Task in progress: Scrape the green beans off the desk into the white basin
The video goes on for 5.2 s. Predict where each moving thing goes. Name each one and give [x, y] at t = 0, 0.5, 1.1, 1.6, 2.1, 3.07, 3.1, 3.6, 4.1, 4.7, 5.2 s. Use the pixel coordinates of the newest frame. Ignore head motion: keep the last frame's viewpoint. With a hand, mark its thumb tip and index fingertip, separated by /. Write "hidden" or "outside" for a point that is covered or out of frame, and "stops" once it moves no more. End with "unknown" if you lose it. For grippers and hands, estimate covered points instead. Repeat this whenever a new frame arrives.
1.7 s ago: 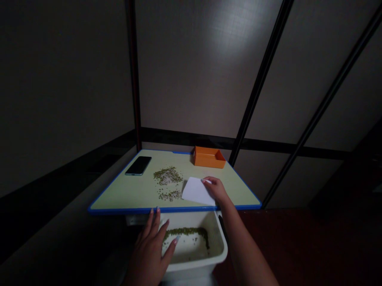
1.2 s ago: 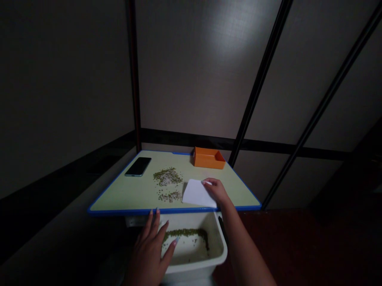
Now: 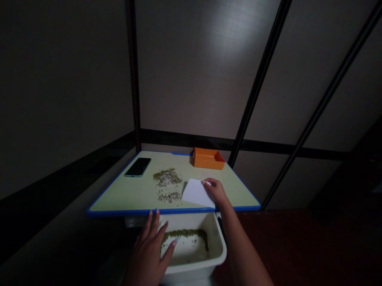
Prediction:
right hand: [203, 182]/[203, 184] [202, 181]/[202, 183] [202, 180]/[203, 184] [202, 180]/[203, 183] [201, 181]/[202, 184] [206, 179]/[208, 180] [206, 179]/[208, 179] [207, 179]/[207, 176] [206, 180]/[205, 177] stops

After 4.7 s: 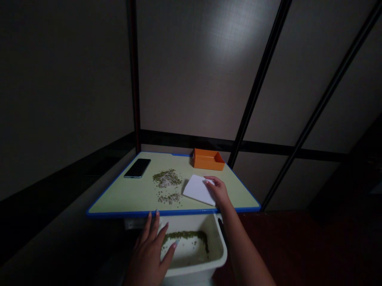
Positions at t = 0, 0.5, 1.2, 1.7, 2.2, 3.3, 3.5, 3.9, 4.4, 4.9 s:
white paper card: [199, 190] [199, 191] [205, 182] [209, 172] [210, 171] [210, 171] [208, 172] [198, 186] [195, 188] [194, 188]
right hand: [205, 182]/[205, 179] [204, 183]/[204, 179] [214, 176]/[211, 177] [215, 176]/[215, 171] [211, 178]/[214, 169] [210, 179]/[214, 169] [210, 180]/[213, 170] [206, 182]/[208, 172] [205, 181]/[207, 183] [202, 183]/[205, 184]

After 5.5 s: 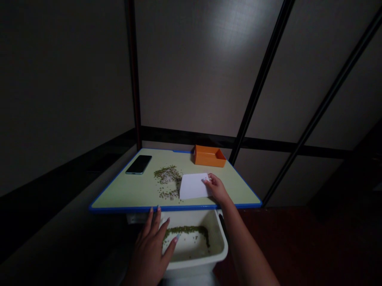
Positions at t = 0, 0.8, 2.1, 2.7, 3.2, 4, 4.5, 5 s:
left hand: [171, 238]/[170, 222] [171, 238]/[171, 222] [168, 233]/[166, 215] [168, 233]/[165, 215] [168, 236]/[165, 217] [171, 237]/[167, 219] stops
right hand: [203, 180]/[206, 182] [201, 182]/[204, 183] [201, 182]/[207, 185] [199, 184]/[206, 185] [200, 185]/[207, 186] [199, 184]/[207, 186] [200, 187]/[210, 188] [199, 187]/[208, 189]

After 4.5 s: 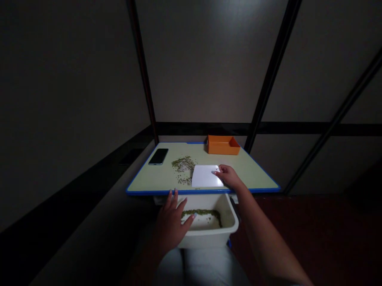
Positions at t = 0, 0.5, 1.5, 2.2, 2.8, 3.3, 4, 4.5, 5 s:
white paper card: [207, 176] [207, 177] [207, 177] [214, 165] [211, 167] [211, 168] [216, 173] [213, 172] [213, 171]
right hand: [214, 172]/[223, 174] [212, 172]/[221, 175] [213, 172]/[220, 175] [223, 163]/[225, 167] [219, 164]/[223, 167] [219, 164]/[221, 166] [224, 169]/[228, 173] stops

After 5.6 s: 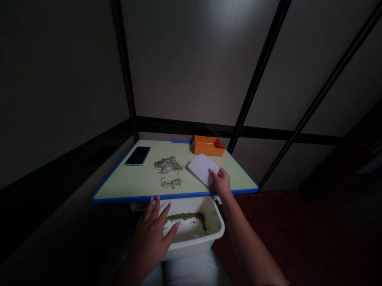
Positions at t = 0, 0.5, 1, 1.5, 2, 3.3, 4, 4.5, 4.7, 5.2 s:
white paper card: [203, 169] [199, 172] [215, 165] [211, 162] [212, 160] [195, 175] [218, 168] [217, 176] [219, 168] [214, 169]
right hand: [211, 169]/[216, 174] [205, 171]/[210, 176] [220, 165]/[224, 170] [219, 162]/[222, 167] [217, 160]/[218, 163] [201, 175]/[204, 179] [228, 167]/[228, 169] [227, 172]/[226, 175] [228, 167]/[228, 169] [223, 167]/[223, 168]

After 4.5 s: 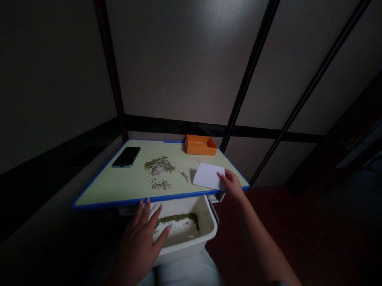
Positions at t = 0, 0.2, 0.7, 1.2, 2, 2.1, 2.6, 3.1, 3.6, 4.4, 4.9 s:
white paper card: [209, 176] [211, 168] [207, 169] [207, 170] [203, 175] [202, 176] [195, 181] [207, 170] [194, 165] stops
right hand: [219, 172]/[218, 175] [220, 167]/[220, 169] [215, 167]/[215, 168] [215, 166]/[215, 168] [211, 170]/[210, 171] [210, 171]/[209, 172] [205, 176]/[204, 177] [215, 167]/[216, 171] [202, 162]/[204, 166] stops

